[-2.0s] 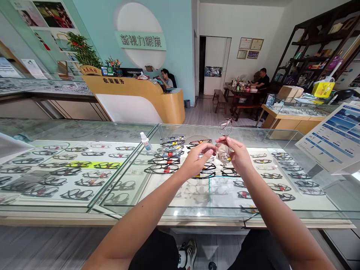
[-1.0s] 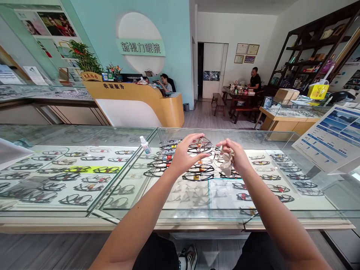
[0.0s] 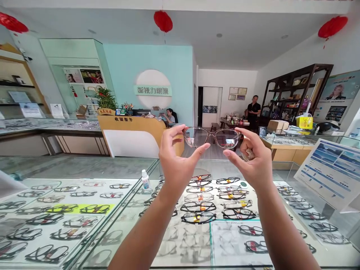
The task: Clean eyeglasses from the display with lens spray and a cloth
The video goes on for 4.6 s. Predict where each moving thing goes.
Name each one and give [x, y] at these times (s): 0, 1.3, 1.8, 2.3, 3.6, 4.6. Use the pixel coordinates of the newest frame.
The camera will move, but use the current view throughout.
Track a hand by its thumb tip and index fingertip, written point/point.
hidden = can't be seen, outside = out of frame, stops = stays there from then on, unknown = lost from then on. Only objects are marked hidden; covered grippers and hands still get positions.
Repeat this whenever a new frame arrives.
clear pink-framed eyeglasses: [211, 138] [219, 138] [217, 137] [216, 138] stops
left hand: [209, 146]/[185, 127] [211, 145]/[198, 130] [210, 145]/[196, 130] [211, 147]/[195, 132] [206, 146]/[198, 132] [214, 150]/[200, 137]
right hand: [225, 152]/[235, 131] [228, 146]/[237, 133] [230, 146]/[236, 132] [229, 147]/[233, 136] [229, 147]/[235, 134] [232, 143]/[232, 135]

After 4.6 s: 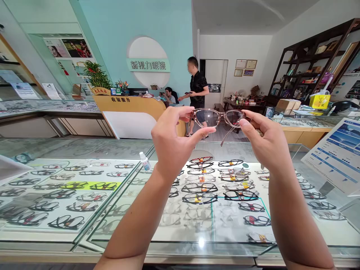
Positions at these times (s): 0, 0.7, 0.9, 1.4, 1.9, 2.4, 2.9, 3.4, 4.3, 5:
clear pink-framed eyeglasses: [220, 118] [222, 117] [222, 117] [225, 121] [223, 120] [216, 126] [223, 142] [224, 141] [219, 127] [228, 139]
beige cleaning cloth: [261, 136] [261, 151] [264, 155] [263, 150] [260, 150] [263, 157] [253, 160] [252, 162] hidden [267, 145]
left hand: [216, 130]/[197, 113] [214, 133]/[194, 107] [210, 136]/[191, 106] [214, 136]/[196, 109] [213, 135]/[200, 103] [211, 134]/[201, 106] [221, 151]/[217, 122] [219, 153]/[217, 119] [227, 133]/[219, 137] [227, 143]/[224, 143]
right hand: [240, 122]/[240, 112] [256, 112]/[248, 112] [257, 112]/[248, 114] [261, 112]/[243, 118] [252, 115]/[239, 122] [236, 131]/[232, 134] [225, 144]/[226, 149] [224, 146]/[228, 151] [220, 135]/[219, 137] [251, 133]/[244, 128]

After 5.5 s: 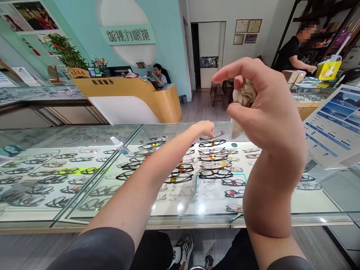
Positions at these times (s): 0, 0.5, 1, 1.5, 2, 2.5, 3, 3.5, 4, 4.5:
clear pink-framed eyeglasses: [203, 129] [201, 138] [179, 141] stops
black-framed eyeglasses: [179, 178] [179, 178] [182, 177] [177, 148] [180, 143] [181, 141] [183, 139] [182, 140] [163, 128] [179, 141]
beige cleaning cloth: [242, 97] [242, 101] [207, 133] [202, 149] [187, 163] [192, 163] [213, 132] [193, 141] [197, 140] [182, 164]
right hand: [240, 107]/[215, 84] [244, 109]/[211, 83] [205, 132]/[185, 117] [196, 140]/[193, 135] [171, 148]/[179, 151] [180, 145]/[183, 147] [197, 134]/[197, 132] [180, 150]/[178, 143] [187, 147]/[185, 145] [180, 149]/[179, 144]

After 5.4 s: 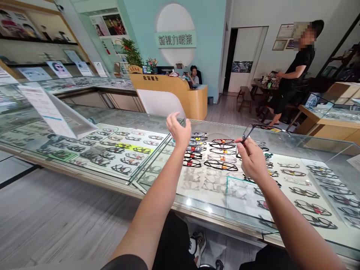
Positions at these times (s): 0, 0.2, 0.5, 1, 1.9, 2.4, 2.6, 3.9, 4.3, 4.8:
black-framed eyeglasses: [247, 137] [246, 138] [246, 138] [250, 135] [236, 141] [234, 143] [243, 139] [241, 142] [241, 143] [235, 147]
beige cleaning cloth: [244, 165] [245, 166] [246, 168] [248, 169] [245, 174] [245, 175] [245, 171] [243, 173] [246, 173] [248, 175]
small lens spray bottle: [181, 122] [177, 127] [171, 131] [192, 119] [221, 141] [223, 141] [223, 142] [173, 131] [174, 131] [176, 132]
left hand: [186, 121]/[181, 114] [177, 127]/[165, 122] [179, 134]/[172, 131] [202, 121]/[198, 121] [221, 131]/[225, 146] [227, 135]/[226, 145] [231, 140]/[227, 148] [177, 137]/[174, 132] [183, 122]/[172, 111] [240, 176]/[233, 126]
right hand: [239, 144]/[236, 148] [241, 144]/[236, 147] [242, 143]/[236, 146] [243, 142]/[238, 142] [235, 147]/[226, 148] [234, 147]/[225, 151] [243, 142]/[231, 143] [241, 143]/[229, 146] [242, 142]/[230, 147] [239, 146]/[228, 155]

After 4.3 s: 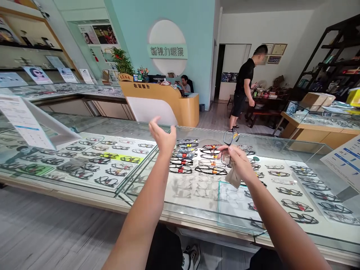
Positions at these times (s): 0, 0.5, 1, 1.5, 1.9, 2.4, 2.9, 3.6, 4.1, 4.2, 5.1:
black-framed eyeglasses: [227, 148] [222, 152] [222, 151] [221, 149] [221, 153] [223, 153] [226, 154] [230, 156] [231, 149] [230, 147] [227, 147]
beige cleaning cloth: [233, 175] [234, 177] [234, 177] [234, 167] [238, 143] [223, 143] [230, 149] [233, 152] [238, 151] [236, 152] [227, 149]
left hand: [174, 129]/[163, 120] [228, 179]/[220, 133] [229, 176]/[217, 130] [228, 171]/[213, 127] [225, 172]/[221, 132] [228, 173]/[217, 131] [231, 173]/[227, 141] [233, 173]/[234, 149] [235, 173]/[226, 140] [230, 160]/[223, 140] [224, 154]/[222, 146]
right hand: [228, 147]/[218, 151] [226, 150]/[216, 159] [225, 151]/[215, 159] [236, 141]/[227, 147] [253, 143]/[248, 139] [234, 150]/[232, 145] [230, 148]/[233, 143] [227, 150]/[230, 142] [231, 148]/[241, 138] [228, 150]/[238, 139] [226, 154]/[235, 143]

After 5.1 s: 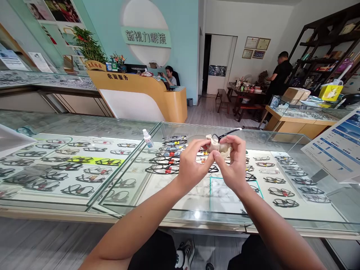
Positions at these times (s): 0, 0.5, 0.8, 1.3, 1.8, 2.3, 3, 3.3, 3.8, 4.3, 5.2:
black-framed eyeglasses: [218, 144] [206, 141] [198, 141] [195, 140] [209, 150] [207, 151] [209, 158] [216, 155] [226, 136] [228, 134] [221, 139]
beige cleaning cloth: [218, 146] [206, 145] [201, 136] [197, 139] [212, 149] [208, 155] [207, 163] [206, 156] [197, 135] [206, 140] [204, 147]
left hand: [215, 151]/[213, 144] [203, 139]/[199, 140] [192, 134]/[189, 131] [189, 138]/[190, 133] [208, 150]/[210, 146] [207, 154]/[207, 147] [210, 165]/[204, 166] [209, 150]/[203, 159] [191, 127]/[197, 131] [202, 146]/[208, 140] [195, 163]/[209, 139]
right hand: [217, 152]/[226, 139] [209, 161]/[212, 147] [219, 168]/[219, 177] [227, 148]/[227, 166] [222, 140]/[216, 152] [218, 152]/[214, 151] [213, 168]/[214, 158] [214, 162]/[215, 153] [225, 143]/[232, 137] [228, 141]/[234, 136] [222, 145]/[225, 138]

